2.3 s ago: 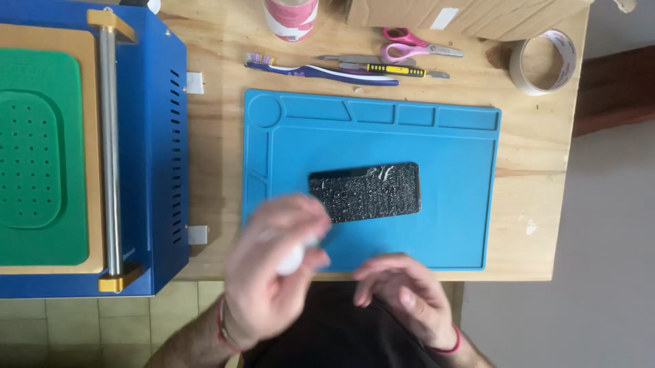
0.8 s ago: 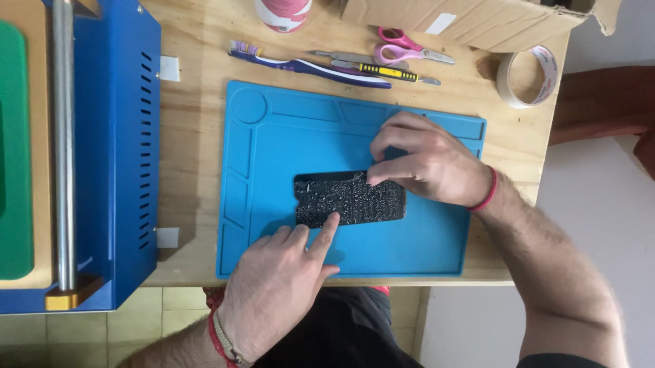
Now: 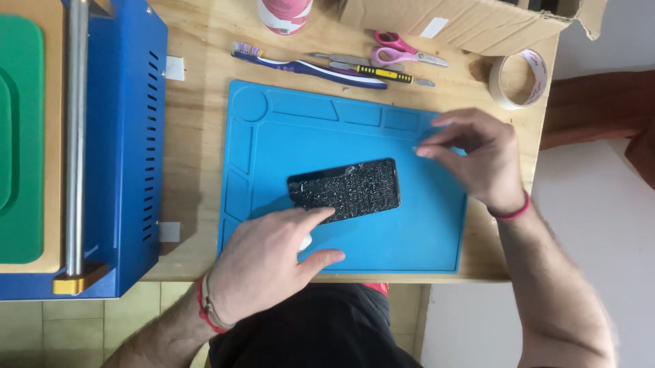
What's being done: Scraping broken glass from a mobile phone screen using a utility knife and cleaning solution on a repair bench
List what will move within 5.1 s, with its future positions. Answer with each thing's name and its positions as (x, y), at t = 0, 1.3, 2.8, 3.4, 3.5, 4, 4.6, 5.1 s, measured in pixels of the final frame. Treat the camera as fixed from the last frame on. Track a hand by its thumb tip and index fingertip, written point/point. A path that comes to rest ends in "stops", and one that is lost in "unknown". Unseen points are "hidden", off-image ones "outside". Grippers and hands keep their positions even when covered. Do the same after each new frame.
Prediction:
black phone screen: (344, 190) (332, 181) (349, 204) stops
clear bottle with green label: hidden hidden (348, 315) (383, 293) (405, 267) (365, 221) (401, 222) (377, 215)
white bottle cap: (305, 242) (292, 282) (315, 342) (288, 306) (253, 248) (259, 215) stops
left hand: (342, 256)/(333, 210) (342, 301)/(329, 266) (360, 317)/(337, 317) (320, 325)/(286, 284) (278, 257)/(244, 232) (281, 228)/(259, 207) stops
right hand: (420, 152)/(434, 127) (358, 205)/(338, 139) (344, 342)/(326, 292) (380, 314)/(393, 276) (398, 290)/(426, 255) (362, 244)/(375, 213) (396, 237)/(415, 211) (374, 235)/(392, 207)

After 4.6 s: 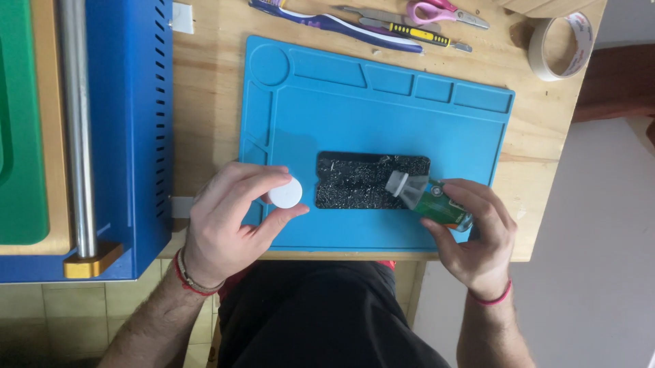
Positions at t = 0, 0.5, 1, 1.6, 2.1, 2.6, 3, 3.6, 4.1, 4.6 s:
clear bottle with green label: (432, 201) (408, 194) (434, 191) (447, 191) (460, 197) (437, 216) (369, 209) (439, 218) (373, 185) (438, 207)
right hand: (425, 217)/(448, 190) (403, 214)/(426, 185) (429, 208)/(453, 182) (441, 206)/(465, 182) (453, 210)/(478, 188) (432, 231)/(452, 208) (368, 234)/(377, 204) (435, 233)/(454, 209) (373, 205)/(386, 176) (434, 221)/(452, 197)

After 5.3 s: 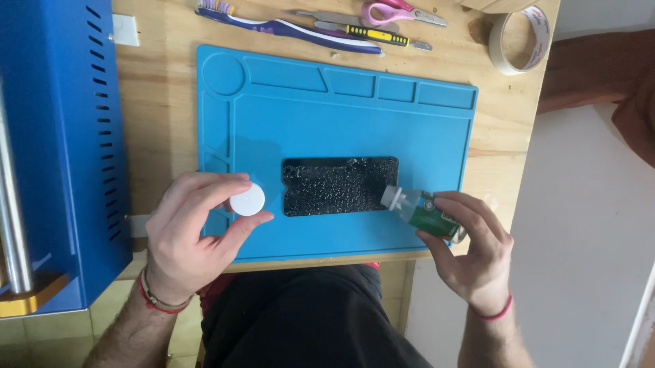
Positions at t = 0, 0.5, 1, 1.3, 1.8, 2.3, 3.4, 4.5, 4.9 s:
clear bottle with green label: (425, 213) (429, 196) (408, 260) (377, 290) (349, 291) hidden (494, 34) stops
white bottle cap: (247, 198) (244, 194) (341, 295) (356, 319) (325, 299) (331, 361) (540, 16) stops
left hand: (271, 212)/(245, 187) (270, 206)/(246, 184) (367, 317)/(362, 295) (385, 331)/(382, 311) (353, 351)/(376, 285) outside (304, 214)/(283, 136) (309, 217)/(288, 137) (309, 218)/(289, 138)
right hand: (420, 228)/(439, 205) (426, 208)/(443, 186) (403, 285)/(428, 254) (376, 319)/(396, 283) (346, 313)/(360, 277) (375, 354)/(358, 333) (371, 206)/(367, 181) (342, 229)/(359, 163) (346, 223)/(360, 160)

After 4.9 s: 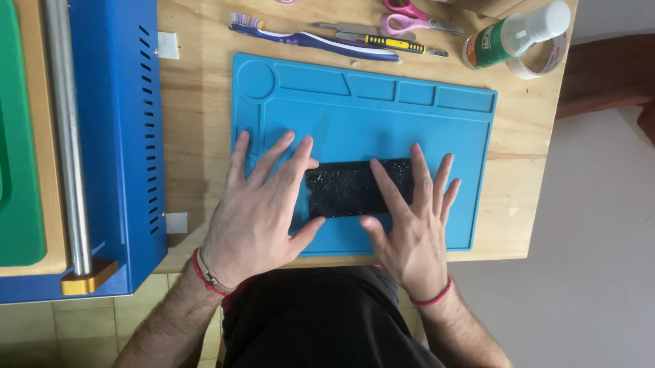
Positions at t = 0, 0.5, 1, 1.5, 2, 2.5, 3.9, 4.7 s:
left hand: (326, 218)/(309, 141) (325, 218)/(308, 141) (327, 217)/(309, 138) (325, 218)/(309, 140) (312, 217)/(306, 140) (311, 221)/(304, 142) (323, 213)/(308, 164) (315, 209)/(303, 164)
right hand: (362, 222)/(375, 163) (368, 248)/(368, 195) (351, 265)/(360, 204) (378, 256)/(386, 209) (319, 262)/(317, 198) (313, 248)/(314, 177) (474, 218)/(470, 210) (477, 224)/(478, 208)

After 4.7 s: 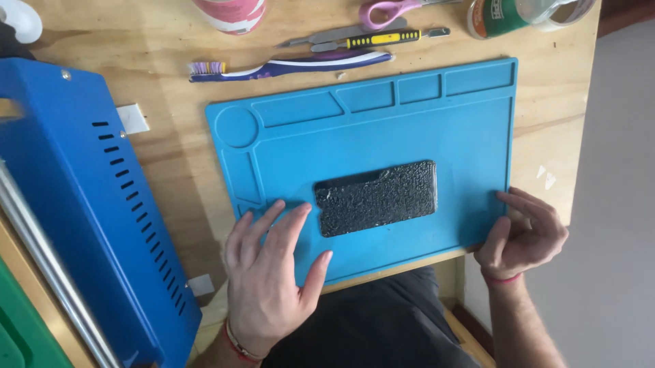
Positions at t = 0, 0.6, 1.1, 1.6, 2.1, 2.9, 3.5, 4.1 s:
yellow and black scraper tool: (383, 39) (383, 39) (383, 39) (383, 39) (383, 39) (415, 75) (511, 190) (484, 128)
left hand: (328, 249)/(304, 209) (324, 250)/(303, 210) (327, 261)/(303, 236) (335, 283)/(316, 254) (321, 282)/(309, 260) (340, 248)/(338, 182) (403, 267)/(343, 211) (378, 261)/(353, 199)
right hand: (506, 215)/(505, 196) (512, 222)/(519, 216) (494, 222)/(512, 213) (423, 152)/(416, 130) (372, 19)/(385, 40) (436, 73)/(456, 85) (484, 215)/(507, 178) (440, 151)/(454, 140)

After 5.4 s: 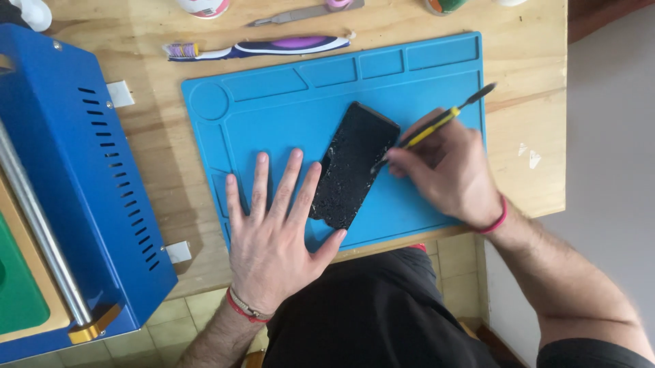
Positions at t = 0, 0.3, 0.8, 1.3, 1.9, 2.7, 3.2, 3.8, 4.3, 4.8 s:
yellow and black scraper tool: (431, 127) (441, 120) (411, 158) (438, 125) (457, 105) (399, 179) (409, 166) (407, 172) (387, 192) (410, 166)
right hand: (389, 155)/(404, 141) (395, 145)/(414, 133) (372, 182)/(388, 168) (396, 149)/(412, 138) (412, 122)/(426, 129) (363, 194)/(379, 183) (372, 184)/(389, 172) (365, 190)/(381, 178) (354, 209)/(367, 200) (371, 182)/(388, 173)

